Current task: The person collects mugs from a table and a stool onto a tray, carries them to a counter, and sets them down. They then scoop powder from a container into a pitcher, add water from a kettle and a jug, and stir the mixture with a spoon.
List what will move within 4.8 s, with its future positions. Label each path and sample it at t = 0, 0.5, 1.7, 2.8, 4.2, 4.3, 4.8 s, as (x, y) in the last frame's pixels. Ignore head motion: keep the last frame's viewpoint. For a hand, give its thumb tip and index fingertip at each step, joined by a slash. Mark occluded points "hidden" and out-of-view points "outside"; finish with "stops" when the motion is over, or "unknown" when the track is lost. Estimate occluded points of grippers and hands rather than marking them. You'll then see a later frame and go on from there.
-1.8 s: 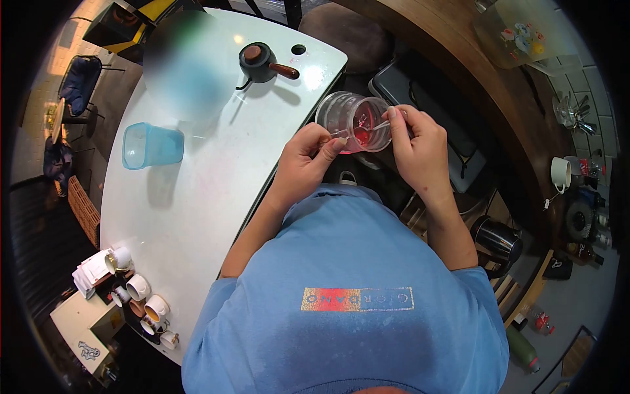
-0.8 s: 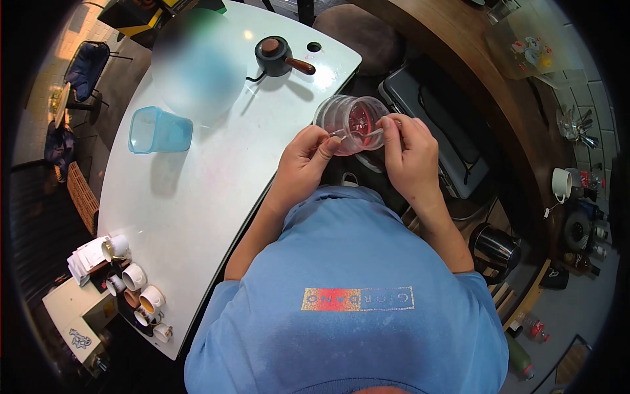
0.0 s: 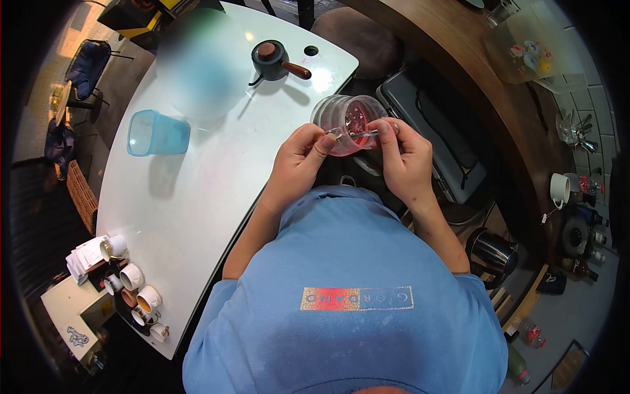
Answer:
small glass pitcher: (349, 125) (352, 130) (340, 134) (322, 113) (268, 137) (273, 134) (339, 114)
long metal spoon: (368, 133) (361, 116) (349, 131) (358, 114) (318, 69) stops
left hand: (331, 135)/(329, 144) (329, 131)/(332, 146) (314, 138)/(318, 154) (284, 122)/(294, 140) (235, 156)/(242, 173) (239, 152)/(246, 169) (298, 119)/(304, 138)
right hand: (379, 124)/(373, 123) (369, 119)/(369, 110) (354, 129)/(354, 118) (389, 149)/(387, 130) (332, 78)/(334, 72) (337, 75)/(340, 66) (371, 121)/(355, 83)

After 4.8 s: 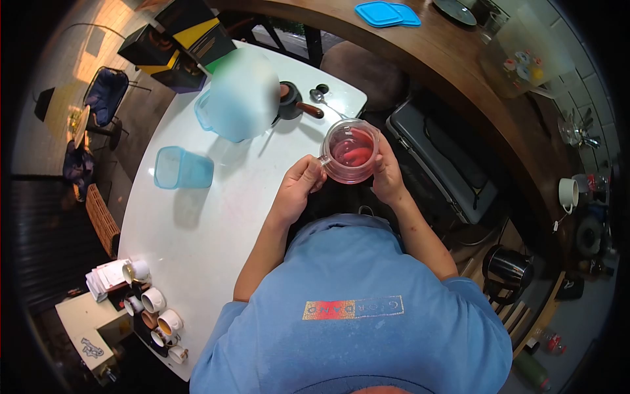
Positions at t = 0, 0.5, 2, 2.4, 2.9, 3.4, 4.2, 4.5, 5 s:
small glass pitcher: (350, 152) (396, 145) (386, 133) (387, 121) (422, 113) (436, 109) (443, 101) stops
large translucent plastic jug: (520, 57) (520, 57) (518, 51) (530, 69) (538, 85) (523, 63) (510, 62) (514, 62) (509, 63)
left hand: (314, 159)/(320, 175) (369, 143)/(367, 164) (357, 145)/(362, 171) (359, 128)/(365, 151) (394, 113)/(391, 138) (410, 108)/(405, 136) (421, 98)/(415, 123) (428, 96)/(427, 118) (429, 95)/(430, 115)
right hand: (379, 157)/(363, 121) (424, 154)/(412, 117) (569, 55)/(557, 46) (583, 75)/(568, 54) unknown

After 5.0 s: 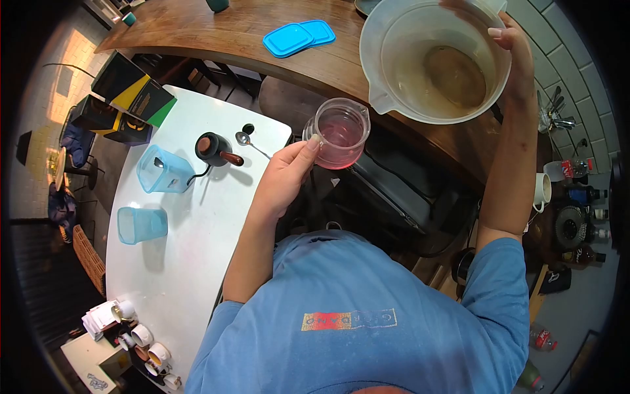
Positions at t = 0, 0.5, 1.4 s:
small glass pitcher: (339, 134) (339, 138) (330, 149)
large translucent plastic jug: (436, 61) (427, 65) (413, 70)
left hand: (316, 137)/(322, 158) (313, 141)/(316, 165) (307, 152)/(311, 174)
right hand: (494, 34)/(460, 3) (484, 35)/(444, 4) (468, 37)/(427, 6)

